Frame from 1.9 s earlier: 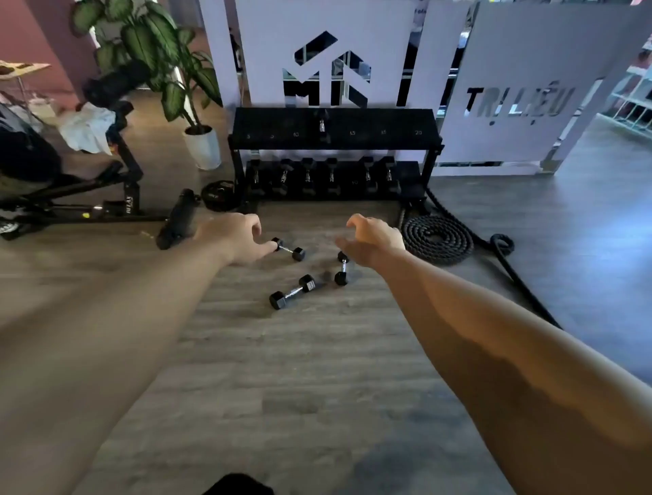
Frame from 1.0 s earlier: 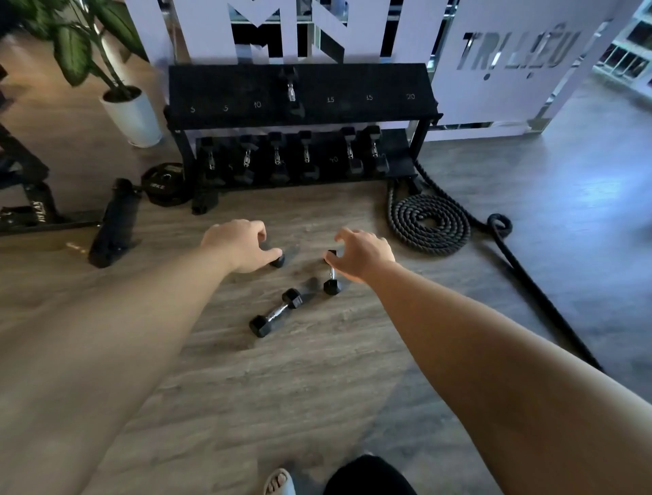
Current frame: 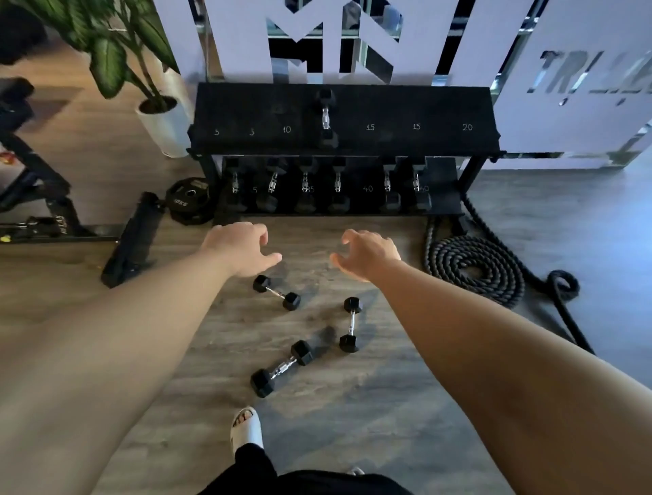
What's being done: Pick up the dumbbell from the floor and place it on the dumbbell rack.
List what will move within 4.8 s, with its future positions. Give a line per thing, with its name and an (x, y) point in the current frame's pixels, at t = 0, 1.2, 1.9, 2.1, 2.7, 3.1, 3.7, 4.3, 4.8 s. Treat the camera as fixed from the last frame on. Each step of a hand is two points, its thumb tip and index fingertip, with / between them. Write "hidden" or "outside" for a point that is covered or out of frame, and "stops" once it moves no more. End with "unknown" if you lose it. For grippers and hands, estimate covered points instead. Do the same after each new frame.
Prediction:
large black hex dumbbell: (282, 368) (282, 368) (282, 368) (283, 367) (286, 370) (288, 366) (299, 309) (311, 199) (347, 144)
left hand: (283, 250)/(264, 242) (269, 312)/(257, 311) (273, 362)/(259, 359) (278, 370)/(265, 365) (276, 381)/(271, 375) (271, 371)/(271, 367) (282, 303)/(278, 275) (297, 181)/(318, 153) (337, 125)/(357, 98)
right hand: (332, 252)/(344, 241) (290, 305)/(294, 297) (285, 357)/(284, 348) (281, 365)/(278, 356) (292, 363)/(291, 364) (294, 357)/(291, 359) (300, 314)/(303, 309) (307, 208)/(311, 204) (342, 150)/(348, 143)

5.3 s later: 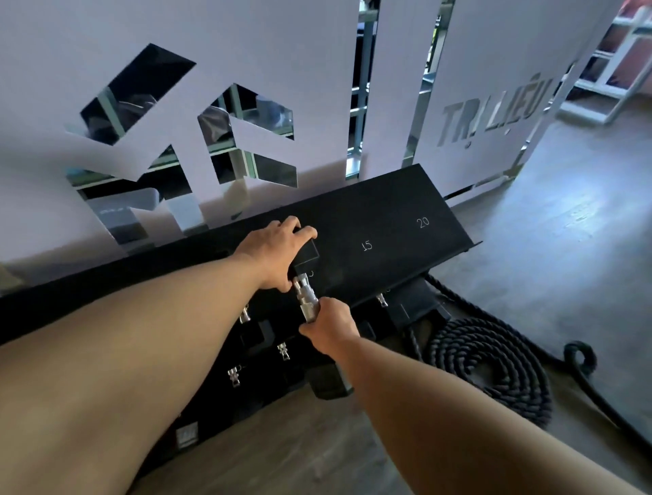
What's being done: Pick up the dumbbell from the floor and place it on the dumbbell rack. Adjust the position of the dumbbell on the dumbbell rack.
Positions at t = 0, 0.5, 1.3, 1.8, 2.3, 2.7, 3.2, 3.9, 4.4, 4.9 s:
large black hex dumbbell: (311, 308) (314, 280) (309, 247) (321, 242) (348, 235) (372, 238) stops
left hand: (290, 286)/(313, 233) (298, 258)/(321, 211) (295, 237)/(311, 207) (309, 232)/(322, 204) (336, 226)/(348, 199) (357, 230)/(369, 204) (358, 222)/(360, 192) (325, 213)/(313, 181) (225, 231)/(212, 193) (223, 251)/(218, 222)
right hand: (302, 325)/(313, 317) (306, 298)/(315, 290) (306, 265)/(310, 258) (319, 259)/(323, 253) (347, 250)/(350, 244) (369, 254)/(372, 248) (381, 237)/(394, 230) (351, 252)/(360, 239) (267, 277)/(285, 254) (226, 280)/(247, 266)

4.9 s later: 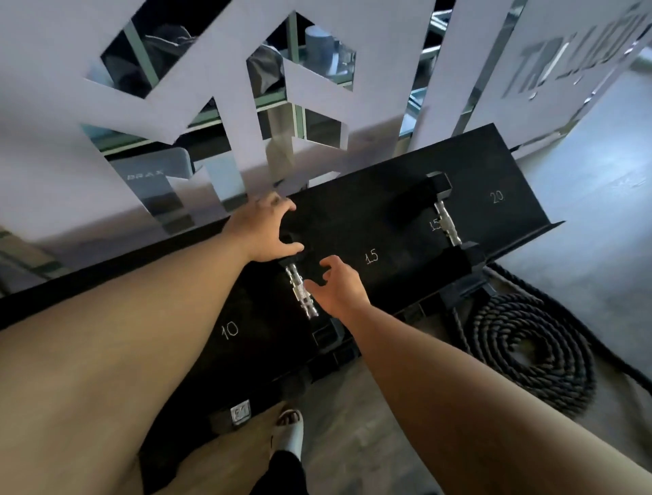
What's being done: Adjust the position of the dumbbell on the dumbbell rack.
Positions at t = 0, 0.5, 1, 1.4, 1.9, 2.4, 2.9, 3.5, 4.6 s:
large black hex dumbbell: (302, 291) (301, 288) (301, 291) (301, 288) (343, 256) (378, 253) stops
left hand: (304, 247)/(292, 208) (298, 267)/(290, 231) (297, 267)/(292, 228) (298, 264)/(297, 228) (342, 231)/(342, 195) (379, 228)/(377, 197) (382, 220)/(376, 185) (400, 160)/(381, 149) unknown
right hand: (305, 279)/(324, 259) (291, 291)/(311, 271) (290, 301)/(306, 285) (296, 302)/(304, 294) (338, 270)/(345, 262) (375, 265)/(381, 257) (386, 254)/(392, 243) (479, 185)/(480, 188) outside

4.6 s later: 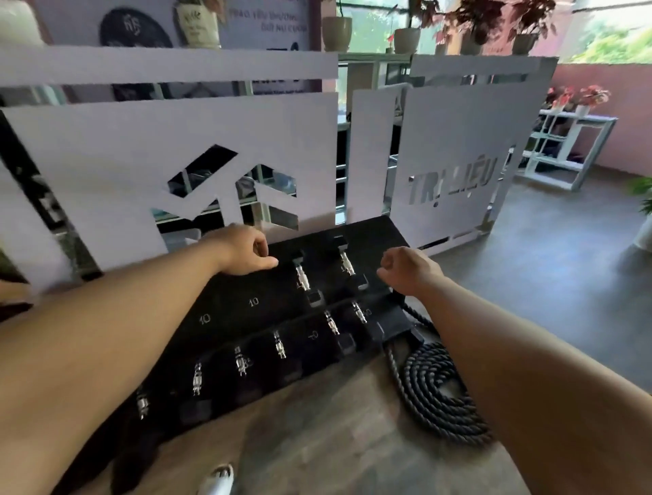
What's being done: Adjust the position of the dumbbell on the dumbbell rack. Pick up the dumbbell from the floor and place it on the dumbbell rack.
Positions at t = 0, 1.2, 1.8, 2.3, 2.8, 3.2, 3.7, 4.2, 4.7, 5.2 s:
small black hex dumbbell: hidden outside outside outside outside outside (224, 412) (192, 325) (191, 294) (202, 311)
left hand: (275, 266)/(262, 261) outside outside outside outside outside (216, 399)/(217, 371) (183, 312)/(185, 291) (185, 285)/(185, 268) (194, 298)/(198, 282)
right hand: (377, 271)/(380, 271) outside/(200, 483) outside outside outside outside (221, 417)/(222, 418) (188, 330)/(190, 330) (189, 300)/(189, 298) (197, 317)/(199, 314)

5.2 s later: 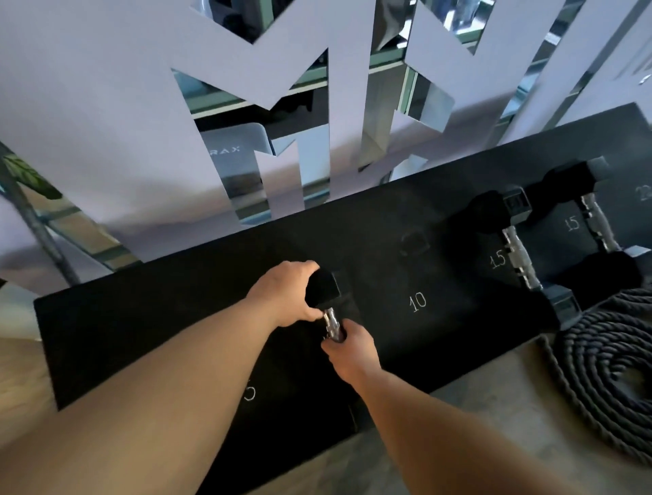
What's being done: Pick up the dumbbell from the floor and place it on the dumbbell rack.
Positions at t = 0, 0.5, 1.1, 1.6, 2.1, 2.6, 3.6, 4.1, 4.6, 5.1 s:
small black hex dumbbell: (336, 332) (335, 335) (344, 358) stops
left hand: (323, 312)/(319, 267) (322, 316)/(311, 267) (310, 362)/(280, 294) unknown
right hand: (328, 344)/(335, 342) (328, 350)/(336, 344) (409, 353)/(410, 306) unknown

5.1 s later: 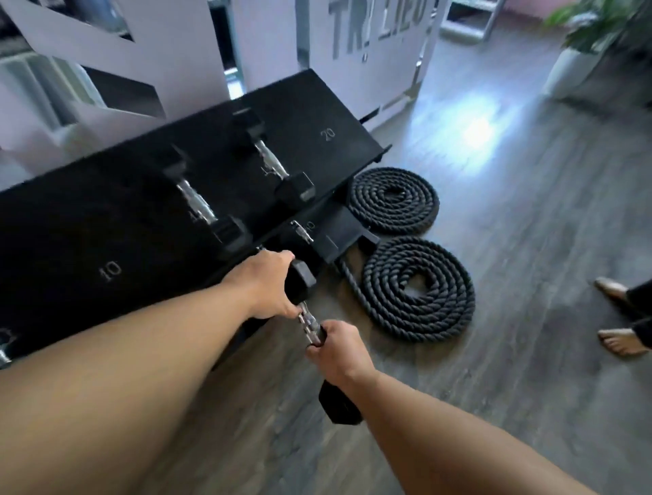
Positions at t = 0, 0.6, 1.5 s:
small black hex dumbbell: (315, 333) (96, 221) (100, 252)
left hand: (307, 315)/(293, 264) (86, 202)/(83, 143) (87, 238)/(81, 201)
right hand: (314, 348)/(323, 349) (107, 247)/(112, 243) (103, 271)/(105, 266)

